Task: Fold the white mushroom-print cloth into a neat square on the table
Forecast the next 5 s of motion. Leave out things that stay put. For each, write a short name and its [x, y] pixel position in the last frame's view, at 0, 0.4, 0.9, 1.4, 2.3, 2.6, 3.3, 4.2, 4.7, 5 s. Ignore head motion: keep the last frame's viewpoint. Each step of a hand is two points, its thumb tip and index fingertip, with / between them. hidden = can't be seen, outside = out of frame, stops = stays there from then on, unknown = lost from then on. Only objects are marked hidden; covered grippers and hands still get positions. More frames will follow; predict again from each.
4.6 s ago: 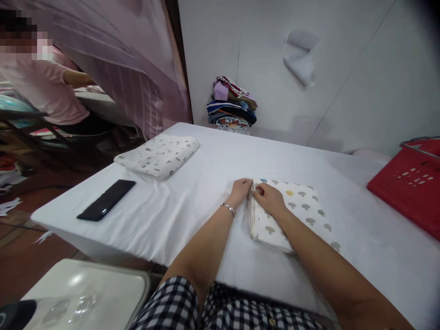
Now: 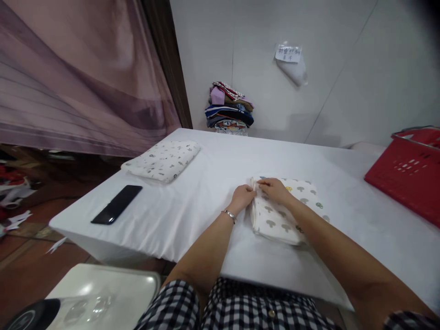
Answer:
left hand: [253, 194]/[253, 195] [254, 193]/[252, 197] [255, 192]/[252, 196] [254, 191]/[252, 196] [278, 209]/[272, 193] [277, 208]/[271, 192] [279, 211]/[273, 190] [289, 228]/[288, 211] [293, 230]/[292, 208] [292, 230]/[292, 209]
right hand: [261, 185]/[256, 184] [254, 189]/[249, 182] [254, 220]/[251, 202] [253, 234]/[246, 217] [295, 212]/[296, 201] [296, 192]/[297, 182] [256, 181]/[253, 176] [253, 180]/[251, 178] stops

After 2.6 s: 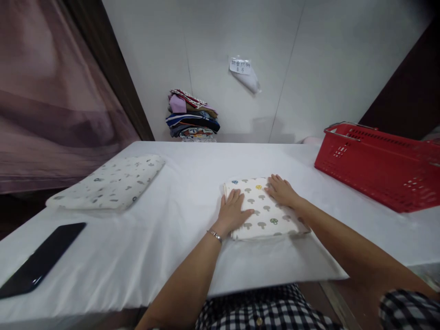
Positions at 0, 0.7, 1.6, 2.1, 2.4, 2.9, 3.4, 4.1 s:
left hand: [251, 210]/[244, 195] [253, 212]/[246, 193] [263, 226]/[261, 210] [267, 228]/[264, 206] [266, 228]/[264, 207] [266, 227]/[262, 208] [264, 225]/[260, 208] [261, 217]/[258, 205]
right hand: [265, 190]/[265, 180] [229, 188]/[225, 183] [225, 186]/[223, 185] [224, 186]/[223, 186] [223, 186]/[221, 186] [242, 192]/[238, 183] [252, 196]/[249, 185] [304, 213]/[297, 206]

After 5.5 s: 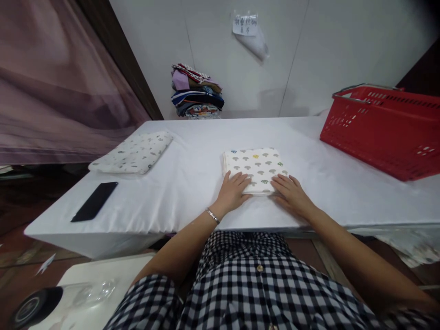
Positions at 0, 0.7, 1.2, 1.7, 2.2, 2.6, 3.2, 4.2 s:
left hand: [251, 195]/[251, 181] [253, 198]/[252, 182] [247, 192]/[253, 185] [245, 195]/[250, 184] [249, 197]/[251, 182] [246, 192]/[252, 182] [254, 185]/[248, 172] [245, 176]/[239, 168]
right hand: [274, 196]/[269, 183] [270, 193]/[264, 184] [266, 192]/[258, 186] [263, 192]/[253, 186] [262, 194]/[248, 189] [260, 192]/[249, 184] [259, 177]/[259, 167] [266, 160]/[269, 150]

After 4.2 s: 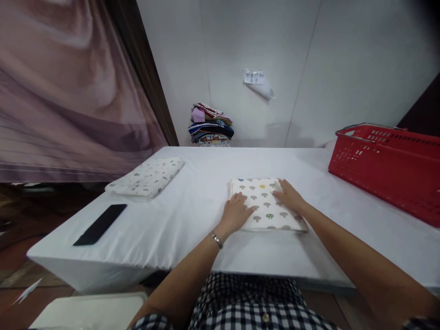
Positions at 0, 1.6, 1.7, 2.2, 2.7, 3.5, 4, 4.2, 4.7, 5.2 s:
white mushroom-print cloth: [265, 202] [262, 190] [263, 190] [263, 191] [262, 191] [260, 190] stops
left hand: [253, 208]/[246, 197] [237, 181]/[226, 181] [236, 182]/[225, 183] [240, 190]/[229, 183] [243, 202]/[234, 190] [239, 203]/[235, 196] [238, 208]/[233, 198] stops

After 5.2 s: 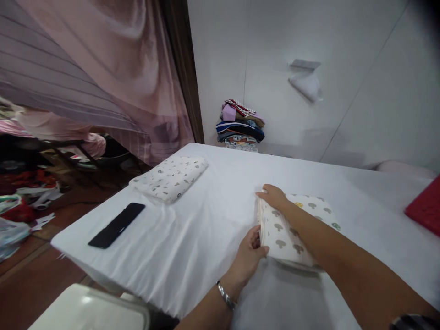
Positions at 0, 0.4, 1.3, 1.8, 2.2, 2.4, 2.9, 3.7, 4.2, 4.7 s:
white mushroom-print cloth: [299, 226] [297, 226] [301, 227] [303, 225] [306, 225] [302, 227] stops
left hand: [272, 251]/[266, 225] [271, 251]/[267, 227] [272, 251]/[267, 227] [271, 245]/[262, 221] [273, 236]/[262, 217] [268, 234]/[258, 215] [287, 263]/[291, 246] [285, 257]/[288, 260] [284, 255]/[293, 259] [281, 250]/[286, 254]
right hand: [257, 193]/[262, 193] [258, 191]/[262, 194] [263, 200]/[263, 194] [325, 208]/[327, 199] [348, 249]/[350, 236] [344, 253]/[344, 238] [351, 289]/[340, 263] [321, 272]/[308, 252] [321, 261]/[306, 250] [320, 267]/[305, 253]

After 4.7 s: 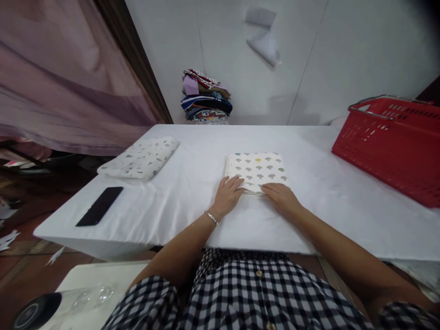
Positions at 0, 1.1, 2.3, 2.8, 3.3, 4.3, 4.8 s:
right hand: [267, 194]/[259, 189] [274, 194]/[263, 188] [273, 193]/[261, 185] [274, 195]/[261, 188] [253, 200]/[245, 184] [237, 155]/[238, 152] [234, 159]/[239, 155]

